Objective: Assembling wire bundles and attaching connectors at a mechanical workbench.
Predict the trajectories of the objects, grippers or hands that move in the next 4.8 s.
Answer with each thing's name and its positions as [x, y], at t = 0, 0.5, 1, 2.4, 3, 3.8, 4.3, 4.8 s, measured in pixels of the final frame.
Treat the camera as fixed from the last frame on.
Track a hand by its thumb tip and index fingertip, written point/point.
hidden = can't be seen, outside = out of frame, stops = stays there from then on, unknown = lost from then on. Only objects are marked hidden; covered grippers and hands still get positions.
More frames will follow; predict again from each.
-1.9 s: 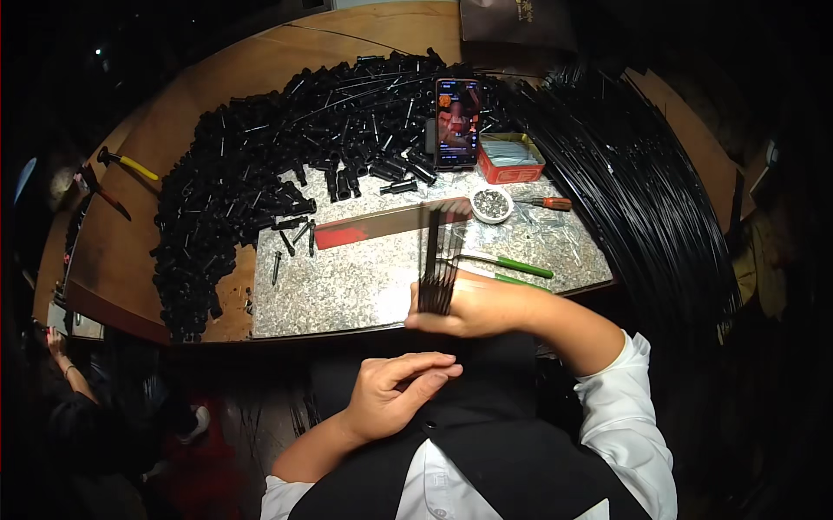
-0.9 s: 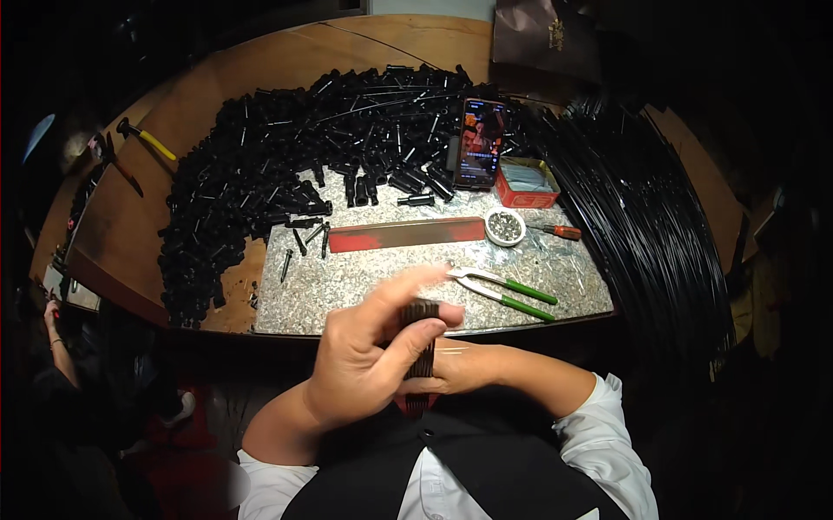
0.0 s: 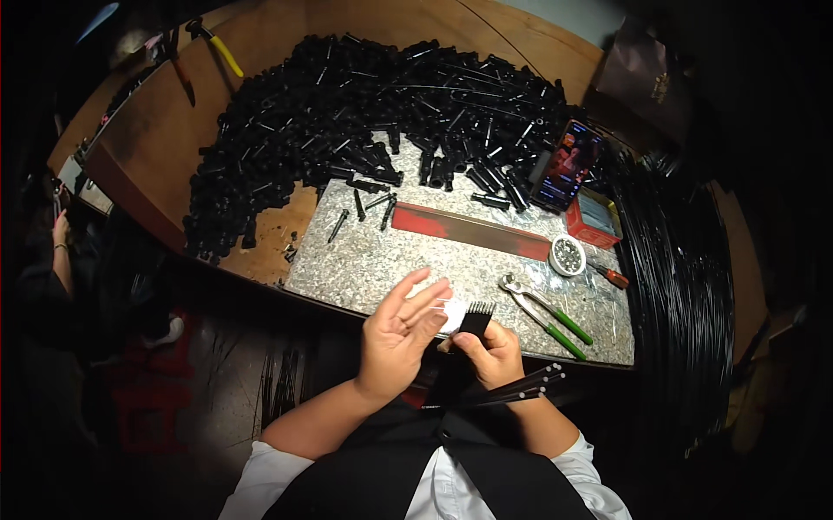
slim black plastic connector: hidden hidden hidden [419, 269] [432, 275] [442, 274] stops
left hand: [439, 313]/[428, 272] [452, 304]/[454, 282] [298, 202]/[298, 197] [414, 271]/[418, 247] [426, 275]/[433, 252] [437, 276]/[446, 252] stops

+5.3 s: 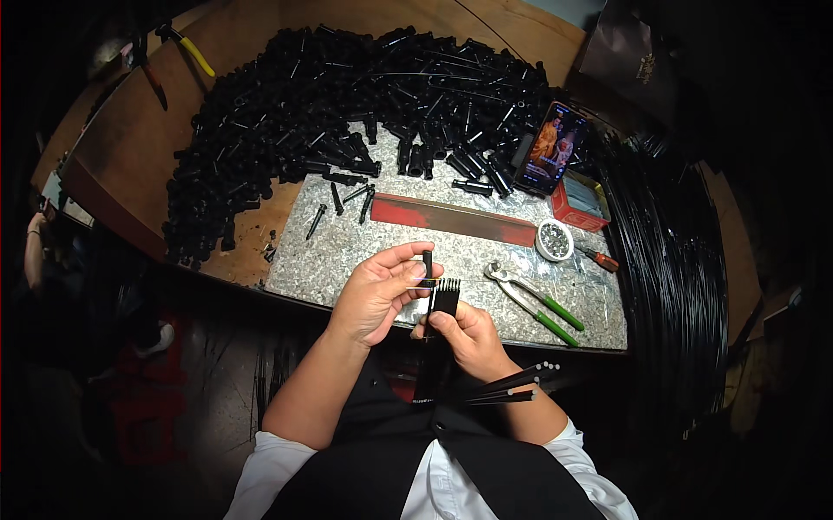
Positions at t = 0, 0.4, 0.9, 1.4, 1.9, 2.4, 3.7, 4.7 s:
bundle of thin black rods: [439, 346] [437, 345] [436, 343] [435, 339] [437, 342] [433, 346] [423, 338] [423, 338]
slim black plastic connector: [428, 266] [430, 268] [428, 274] [421, 275] [424, 281] [422, 282] [415, 278] [412, 279]
left hand: [418, 269]/[429, 247] [418, 274]/[432, 255] [425, 300]/[427, 273] [419, 297]/[423, 274] [421, 303]/[430, 281] [424, 306]/[426, 282] [397, 290]/[423, 286] [397, 290]/[426, 283]
right hand: [434, 314]/[423, 321] [431, 316]/[419, 316] [428, 319]/[420, 323] [426, 324]/[423, 317] [426, 328]/[424, 326] [423, 329]/[421, 325] [420, 319]/[424, 332] [421, 322]/[419, 332]

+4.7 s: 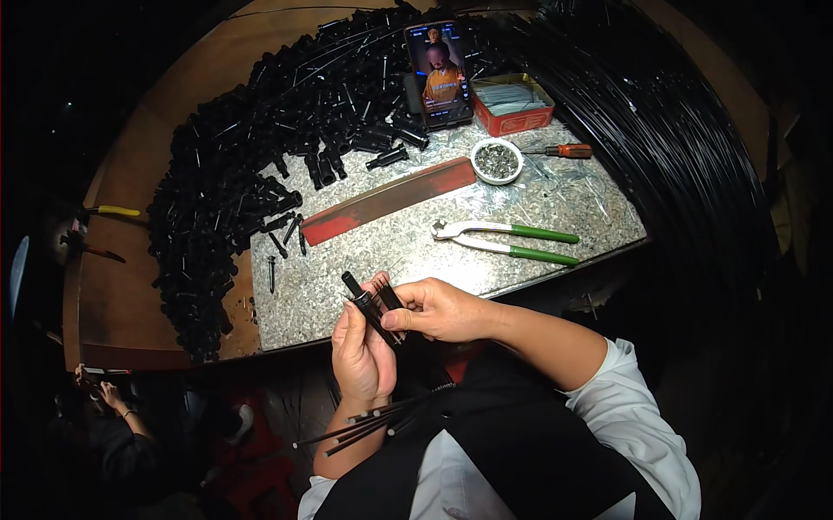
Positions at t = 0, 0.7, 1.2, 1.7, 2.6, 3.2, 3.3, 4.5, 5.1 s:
slim black plastic connector: [355, 287] [366, 279] [369, 276] [380, 270] hidden hidden hidden hidden hidden
wide black plastic sleeve connector: [387, 159] [387, 159] [387, 161] [358, 211] [344, 257] [353, 251] [353, 254] [354, 259] [358, 259]
left hand: [345, 305]/[371, 283] [354, 293]/[380, 281] [357, 290]/[387, 263] [367, 287]/[397, 258] [371, 290]/[406, 271] [369, 294]/[408, 280] [370, 294]/[409, 280] [365, 293]/[390, 273] [368, 293]/[394, 275]
right hand: [383, 322]/[393, 329] [406, 316]/[420, 306] [393, 158]/[394, 149] [369, 196]/[349, 174] [356, 259]/[335, 229] [342, 269]/[354, 229] [344, 273]/[353, 232] [372, 306]/[378, 285] [380, 306]/[379, 279]

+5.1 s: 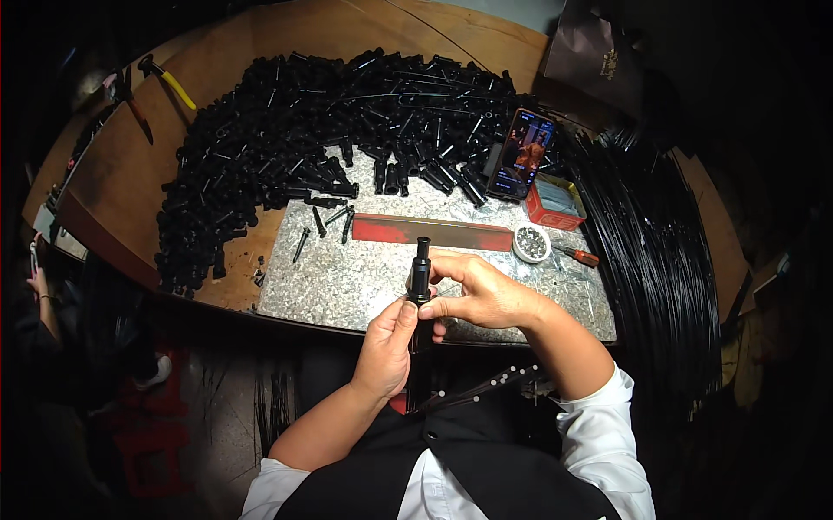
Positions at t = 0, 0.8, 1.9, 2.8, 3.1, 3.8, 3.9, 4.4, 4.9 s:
bundle of thin black rods: [419, 355] [410, 352] [397, 358] [388, 345] [373, 331] [329, 316] [330, 316] [325, 325] [303, 312]
wide black plastic sleeve connector: [420, 269] [404, 271] [382, 283] [370, 287] [358, 268] [311, 264] [317, 264] [310, 274] [310, 288]
left hand: [409, 301]/[434, 296] [394, 301]/[421, 297] [381, 317]/[407, 292] [371, 316]/[405, 291] [346, 297]/[375, 276] [328, 300]/[321, 281] [334, 302]/[326, 283] [327, 311]/[317, 292] [323, 326]/[325, 294]
right hand: [423, 315]/[426, 293] [411, 317]/[419, 282] [406, 317]/[401, 343] [397, 329]/[404, 348] [380, 322]/[396, 336] [339, 322]/[360, 322] [342, 324]/[362, 322] [341, 331]/[360, 331] [341, 335]/[358, 337]

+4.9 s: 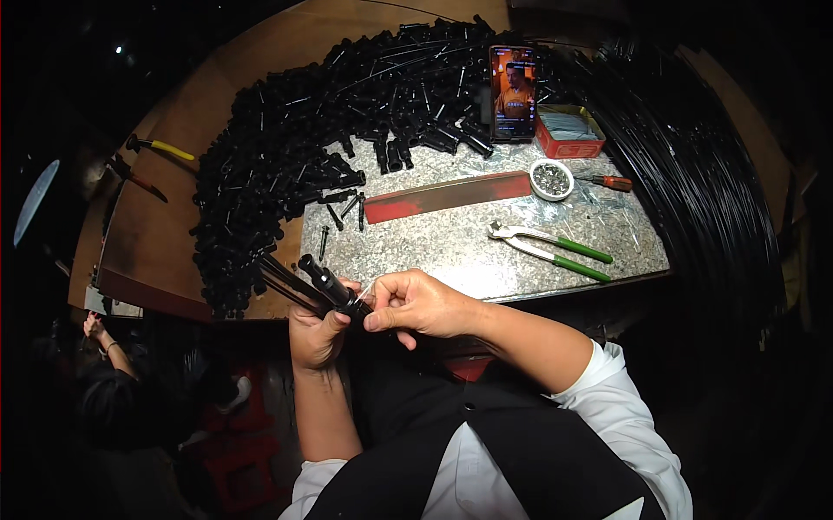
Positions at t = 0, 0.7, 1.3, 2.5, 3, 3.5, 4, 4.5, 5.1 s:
bundle of thin black rods: [325, 305] [300, 297] [301, 299] [314, 300] [323, 304] [332, 317] [342, 317] [362, 314] [368, 307]
wide black plastic sleeve connector: [327, 282] [296, 288] [308, 295] [330, 305] [339, 306] [348, 321] [357, 319] [376, 320] [380, 310]
green-handled pincers: [549, 250] [549, 250] [549, 250] [546, 245] [527, 233] [468, 263] [465, 299] [474, 355] [474, 335]
left hand: [344, 315]/[344, 284] [338, 296]/[317, 280] [350, 301]/[333, 295] [371, 298]/[360, 305] [381, 301]/[369, 310] [395, 357]/[373, 289] [406, 350]/[386, 295] [413, 362]/[415, 318] [422, 353]/[415, 309]
right hand: [364, 319]/[384, 317] [347, 314]/[360, 316] [353, 313]/[365, 317] [550, 263]/[567, 250] [535, 264]/[555, 257] [495, 259]/[495, 237] [495, 303]/[500, 293] [490, 391]/[478, 366] [489, 359]/[490, 318]

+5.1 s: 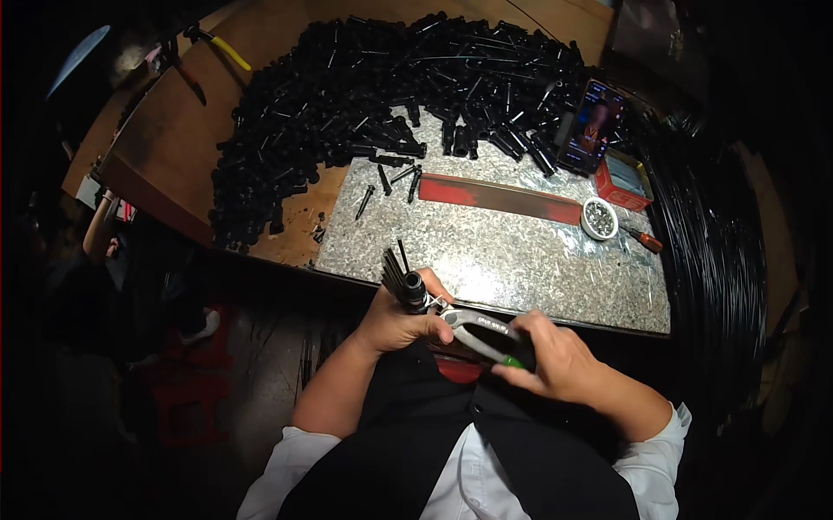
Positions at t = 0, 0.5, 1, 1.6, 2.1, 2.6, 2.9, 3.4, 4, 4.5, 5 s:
bundle of thin black rods: [402, 283] [412, 281] [411, 280] [394, 278] [426, 299] [392, 295] [381, 287] [392, 282] [405, 277] [402, 286] [421, 349]
wide black plastic sleeve connector: [414, 290] [423, 289] [420, 284] [405, 288] [437, 311] [407, 304] [399, 298] [408, 297] [418, 286] [417, 297] [435, 351]
green-handled pincers: [495, 341] [496, 352] [506, 332] [509, 325] [524, 332] [503, 340] [540, 302] [541, 294] [533, 303] [532, 317] [526, 380]
left hand: [451, 346]/[446, 300] [452, 352]/[457, 308] [454, 351]/[453, 289] [450, 339]/[437, 274] [472, 364]/[442, 302] [408, 340]/[418, 301] [413, 333]/[414, 307] [446, 336]/[419, 309] [456, 330]/[428, 299] [455, 342]/[427, 308] [454, 393]/[471, 336]
right hand: [503, 368]/[516, 329] [513, 382]/[506, 376] [520, 363]/[507, 338] [526, 347]/[536, 326] [542, 338]/[564, 323] [505, 371]/[522, 336] [546, 328]/[574, 316] [564, 287]/[583, 285] [554, 302]/[580, 304] [560, 317]/[579, 322] [541, 408]/[545, 400]

